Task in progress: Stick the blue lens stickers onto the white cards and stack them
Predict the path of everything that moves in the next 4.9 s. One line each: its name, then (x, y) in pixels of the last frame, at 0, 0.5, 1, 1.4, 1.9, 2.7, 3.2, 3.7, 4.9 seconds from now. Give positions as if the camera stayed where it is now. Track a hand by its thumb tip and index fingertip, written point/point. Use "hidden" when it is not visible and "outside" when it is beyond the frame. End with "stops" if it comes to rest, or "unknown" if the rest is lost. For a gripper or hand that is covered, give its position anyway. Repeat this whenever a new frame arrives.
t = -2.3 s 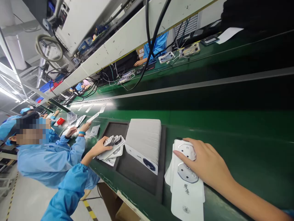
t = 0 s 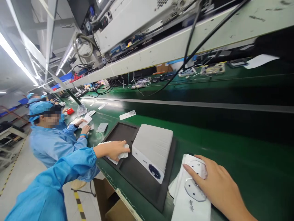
left hand: (119, 162)/(131, 153) (117, 168)/(130, 152) unknown

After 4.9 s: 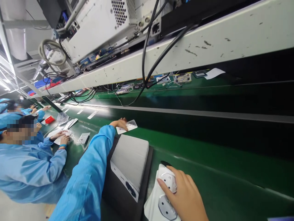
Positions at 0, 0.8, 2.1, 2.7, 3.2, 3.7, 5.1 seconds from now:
right hand: (162, 178)/(167, 168) (162, 179)/(166, 170) (162, 178)/(166, 169) (162, 178)/(166, 169) (162, 179)/(166, 169) (161, 178)/(165, 169) (158, 186)/(168, 166)

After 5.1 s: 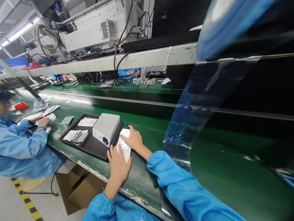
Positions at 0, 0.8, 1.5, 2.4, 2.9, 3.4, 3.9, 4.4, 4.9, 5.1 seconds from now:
loose pile of white cards: (122, 146) (144, 165) (151, 164) stops
white card with black lettering: (124, 152) (149, 171) (150, 174) (149, 172) stops
blue lens sticker: hidden (156, 137) (160, 149) (150, 162) stops
left hand: (129, 156)/(121, 145) (147, 175)/(142, 158) (149, 168)/(151, 168) (153, 204)/(153, 190) (153, 204)/(150, 194) (153, 206)/(156, 189) stops
right hand: (123, 136)/(130, 126) (158, 142)/(156, 138) (163, 147)/(162, 146) (153, 158)/(153, 150) (152, 160)/(149, 156) stops

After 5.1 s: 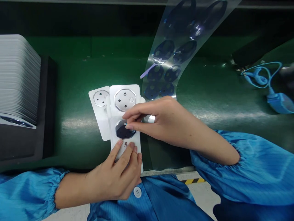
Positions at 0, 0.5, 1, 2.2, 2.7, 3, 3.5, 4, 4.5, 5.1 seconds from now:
white card with black lettering: (126, 144) (126, 144) (126, 144) (126, 144) (125, 146) (71, 144) outside outside stops
blue lens sticker: (125, 129) (125, 129) (124, 130) (125, 128) (130, 130) (82, 130) outside (16, 128) stops
left hand: (141, 177)/(142, 157) (141, 177)/(141, 156) (142, 178)/(142, 156) (140, 176)/(140, 156) (136, 167)/(141, 157) unknown
right hand: (130, 124)/(123, 123) (130, 124)/(123, 124) (130, 123)/(123, 125) (133, 109)/(131, 109) (118, 134)/(136, 120) unknown

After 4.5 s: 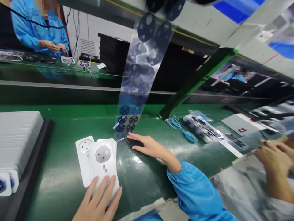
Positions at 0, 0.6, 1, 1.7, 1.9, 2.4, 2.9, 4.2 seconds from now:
blue lens sticker: hidden (133, 139) (144, 156) (104, 158) stops
left hand: (121, 215)/(121, 190) (120, 213)/(122, 192) (122, 220)/(123, 193) outside/(121, 193) outside/(121, 193) (122, 219)/(122, 192) stops
right hand: (132, 146)/(126, 135) (131, 147)/(129, 147) (138, 151)/(141, 154) (105, 154)/(107, 142) (104, 152)/(108, 138) (104, 151)/(108, 144) (105, 150)/(108, 144) (105, 152)/(106, 146)

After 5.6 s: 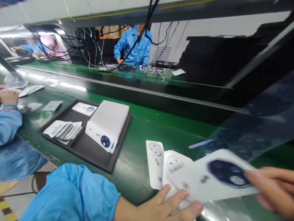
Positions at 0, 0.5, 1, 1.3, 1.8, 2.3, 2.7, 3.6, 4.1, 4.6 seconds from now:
white card with black lettering: hidden (104, 131) (98, 138) (99, 136) stops
blue lens sticker: hidden (112, 135) (104, 144) (105, 141) stops
blue lens sticker: hidden hidden hidden hidden hidden hidden hidden (262, 205) (190, 163) (188, 165)
clear film strip of blue stickers: (257, 114) (257, 114) (257, 114) (257, 114) (257, 114) outside outside outside stops

